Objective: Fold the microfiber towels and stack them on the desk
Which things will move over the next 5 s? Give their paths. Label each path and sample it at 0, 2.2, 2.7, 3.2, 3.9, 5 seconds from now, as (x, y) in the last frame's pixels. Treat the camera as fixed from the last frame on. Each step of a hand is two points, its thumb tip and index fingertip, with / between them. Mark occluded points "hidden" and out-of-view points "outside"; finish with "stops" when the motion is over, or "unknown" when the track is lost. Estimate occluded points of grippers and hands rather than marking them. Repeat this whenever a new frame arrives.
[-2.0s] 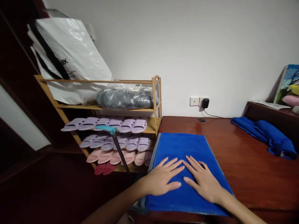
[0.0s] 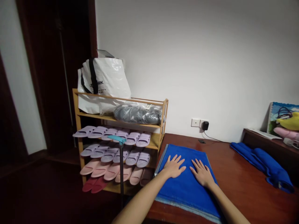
blue microfiber towel: (188, 176) (185, 145) stops
blue microfiber towel: (272, 168) (272, 168) (272, 168) (268, 160) (208, 178) (200, 202)
stack of folded gray towels: (186, 182) (185, 150) (182, 151) (182, 151) (182, 151) hidden
left hand: (186, 167)/(185, 159) (186, 152)/(184, 146) (189, 170)/(190, 161) (189, 169)/(189, 161) (189, 163)/(191, 158) (169, 162)/(177, 162)

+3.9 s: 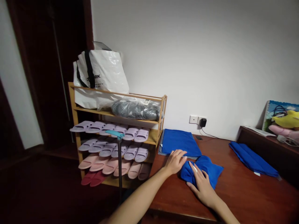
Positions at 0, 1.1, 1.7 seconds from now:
blue microfiber towel: (203, 171) (194, 190) (205, 181)
left hand: (185, 157)/(188, 153) (166, 155)/(174, 156) (163, 158)/(167, 156)
right hand: (189, 182)/(189, 165) (207, 161)/(200, 156) (226, 157)/(216, 150)

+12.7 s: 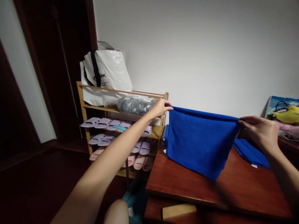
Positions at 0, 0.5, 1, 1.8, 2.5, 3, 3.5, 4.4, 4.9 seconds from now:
blue microfiber towel: (201, 141) (204, 127) (190, 162) (187, 168) (190, 176) (197, 163) (185, 158) (183, 162) (185, 162)
left hand: (173, 109)/(173, 109) (172, 95)/(167, 96) (168, 120)/(166, 122) (171, 138)/(170, 138) (166, 141)/(164, 144) (167, 114)/(164, 117) (168, 124)/(168, 126) (174, 139)/(170, 135) (178, 162)/(179, 153)
right hand: (238, 120)/(241, 119) (258, 107)/(261, 105) (216, 126)/(217, 128) (199, 146)/(200, 147) (229, 159)/(229, 159) (243, 129)/(244, 127) (206, 128)/(208, 131) (193, 144)/(196, 141) (190, 162)/(190, 153)

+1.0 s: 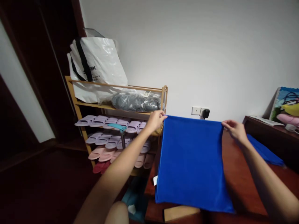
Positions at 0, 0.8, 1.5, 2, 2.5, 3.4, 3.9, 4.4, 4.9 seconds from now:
blue microfiber towel: (192, 162) (189, 166) (194, 181) (204, 170) (187, 157) (185, 160) (188, 162) (187, 164) (185, 159)
left hand: (167, 117)/(165, 118) (171, 136)/(170, 135) (165, 140)/(163, 144) (166, 109)/(162, 112) (168, 120)/(167, 122) (175, 136)/(170, 132) (180, 163)/(180, 151) (178, 180)/(182, 163) (178, 179)/(182, 162)
right hand: (221, 121)/(222, 124) (201, 143)/(203, 143) (238, 159)/(237, 159) (260, 125)/(259, 123) (210, 124)/(211, 127) (195, 141)/(198, 137) (192, 162)/(192, 151) (191, 179)/(188, 163) (189, 180)/(187, 163)

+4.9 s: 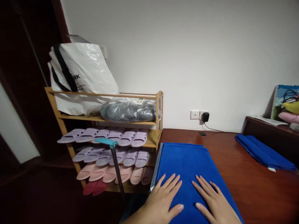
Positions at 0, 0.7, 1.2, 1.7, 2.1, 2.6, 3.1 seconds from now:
blue microfiber towel: (189, 180) (188, 178) (186, 150) (185, 145) stops
left hand: (183, 211)/(186, 183) (184, 205)/(185, 180) (180, 163)/(182, 153) (179, 156)/(179, 147) (176, 157)/(176, 148) stops
right hand: (197, 207)/(192, 183) (198, 200)/(192, 179) (189, 160)/(186, 152) (187, 154)/(186, 147) (203, 157)/(201, 150) (258, 166)/(259, 162) (263, 177)/(264, 175)

